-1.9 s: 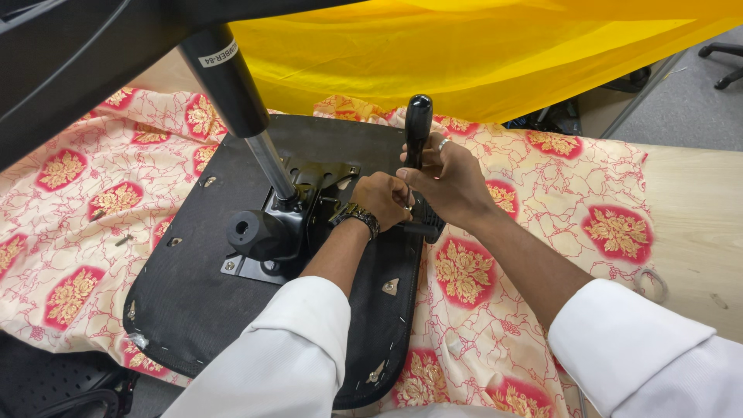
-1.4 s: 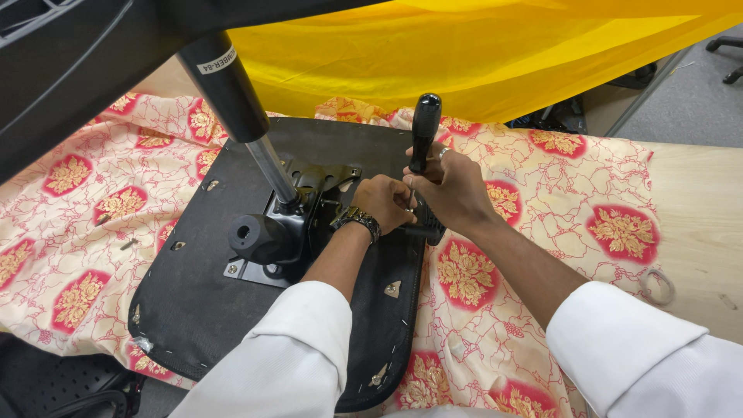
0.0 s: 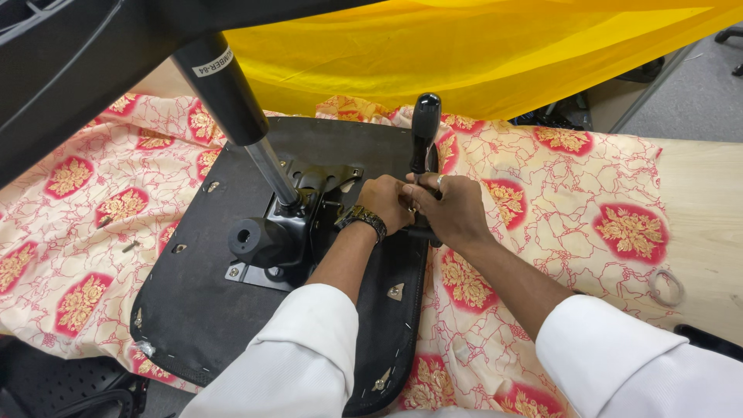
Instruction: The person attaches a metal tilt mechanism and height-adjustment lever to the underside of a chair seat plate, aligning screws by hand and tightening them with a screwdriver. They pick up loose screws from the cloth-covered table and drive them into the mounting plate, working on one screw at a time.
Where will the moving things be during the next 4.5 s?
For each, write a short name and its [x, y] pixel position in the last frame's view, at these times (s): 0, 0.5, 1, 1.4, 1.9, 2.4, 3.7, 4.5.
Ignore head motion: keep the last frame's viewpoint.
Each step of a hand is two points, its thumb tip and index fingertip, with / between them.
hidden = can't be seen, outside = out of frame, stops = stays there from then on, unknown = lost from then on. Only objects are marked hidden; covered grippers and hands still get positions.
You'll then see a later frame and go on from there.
black-handled screwdriver: [423, 139] [417, 147] [418, 146] [402, 151] [413, 144] [416, 139] [418, 143] [433, 129]

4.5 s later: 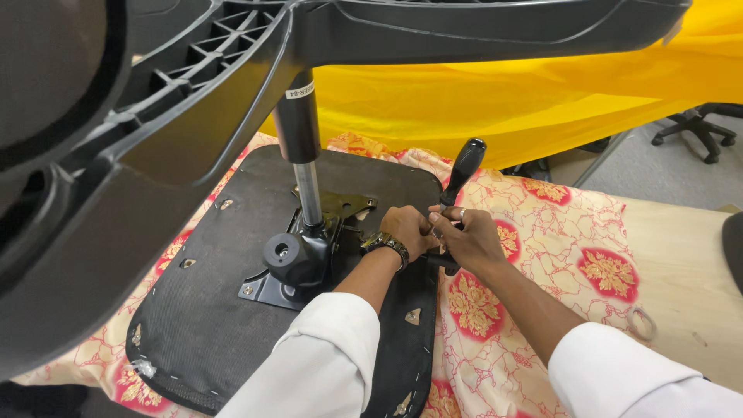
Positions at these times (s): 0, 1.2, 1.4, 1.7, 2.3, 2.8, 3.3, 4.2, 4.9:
black-handled screwdriver: [460, 176] [444, 189] [444, 186] [444, 181] [447, 184] [451, 182] [452, 178] [449, 180] [445, 188]

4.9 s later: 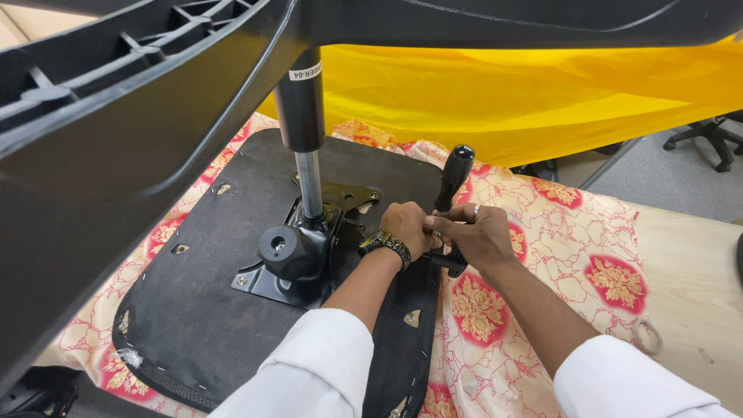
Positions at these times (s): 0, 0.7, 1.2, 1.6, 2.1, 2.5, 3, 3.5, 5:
black-handled screwdriver: [452, 182] [459, 178] [459, 178] [457, 179] [461, 178] [468, 179] [461, 178] [458, 174] [452, 177]
right hand: [431, 221]/[433, 220] [434, 220]/[432, 217] [432, 220]/[432, 215] [432, 219]/[433, 218] [433, 218]/[432, 219] [445, 204]/[447, 181] [441, 199]/[451, 181] [435, 199]/[497, 131] [441, 171]/[463, 138]

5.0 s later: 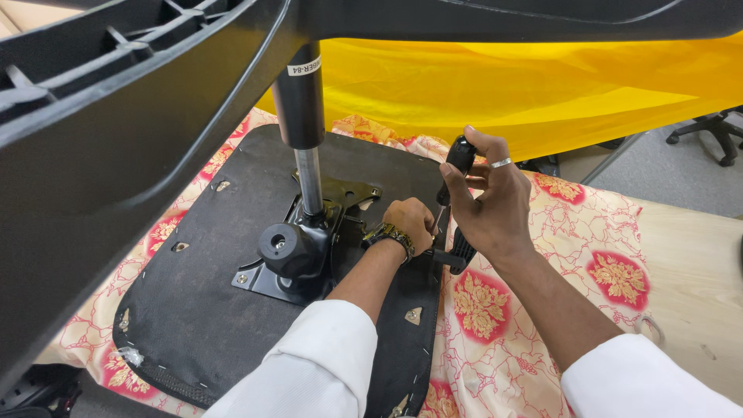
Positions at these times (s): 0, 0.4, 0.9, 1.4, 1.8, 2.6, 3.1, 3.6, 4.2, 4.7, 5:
right hand: [442, 166]/[466, 132] [442, 167]/[468, 132] [431, 166]/[465, 137] [451, 167]/[487, 144] [450, 167]/[473, 140] [454, 164]/[475, 137] [450, 167]/[470, 142] [440, 167]/[463, 144] [456, 164]/[482, 144] [445, 166]/[482, 153] [438, 170]/[457, 142]

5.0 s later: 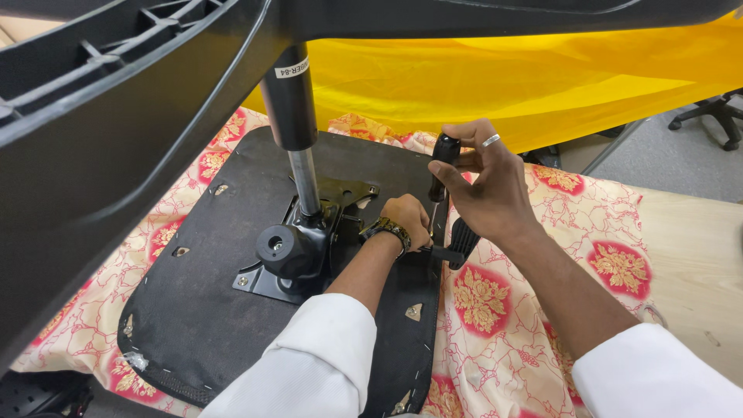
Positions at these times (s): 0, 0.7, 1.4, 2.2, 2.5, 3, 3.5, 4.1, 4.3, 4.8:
black-handled screwdriver: [441, 167] [446, 165] [437, 173] [440, 171] [403, 186] [385, 201] [467, 154] [465, 159] [461, 163] [458, 163]
right hand: [432, 165]/[450, 136] [443, 158]/[447, 125] [422, 166]/[432, 131] [429, 161]/[439, 126] [443, 170]/[442, 149] [391, 211]/[381, 185] [447, 168]/[461, 152] [447, 180]/[480, 135] [443, 184]/[475, 137] [440, 183]/[474, 132]

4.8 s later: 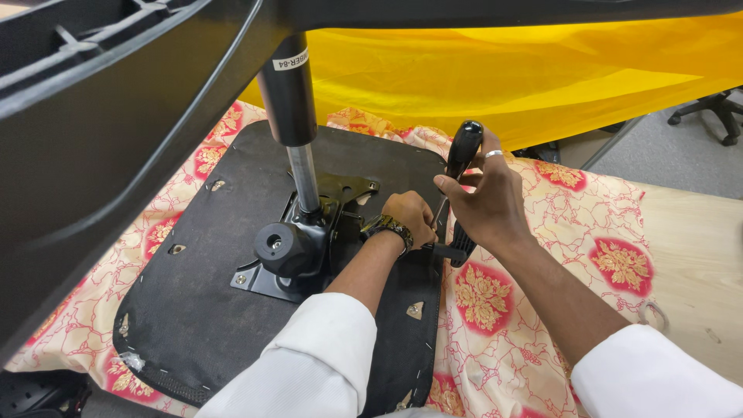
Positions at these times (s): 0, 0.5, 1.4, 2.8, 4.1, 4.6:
right hand: [441, 178]/[476, 126] [429, 183]/[446, 151] [437, 159]/[465, 121] [434, 160]/[464, 133] [452, 162]/[474, 135] [439, 157]/[468, 134]

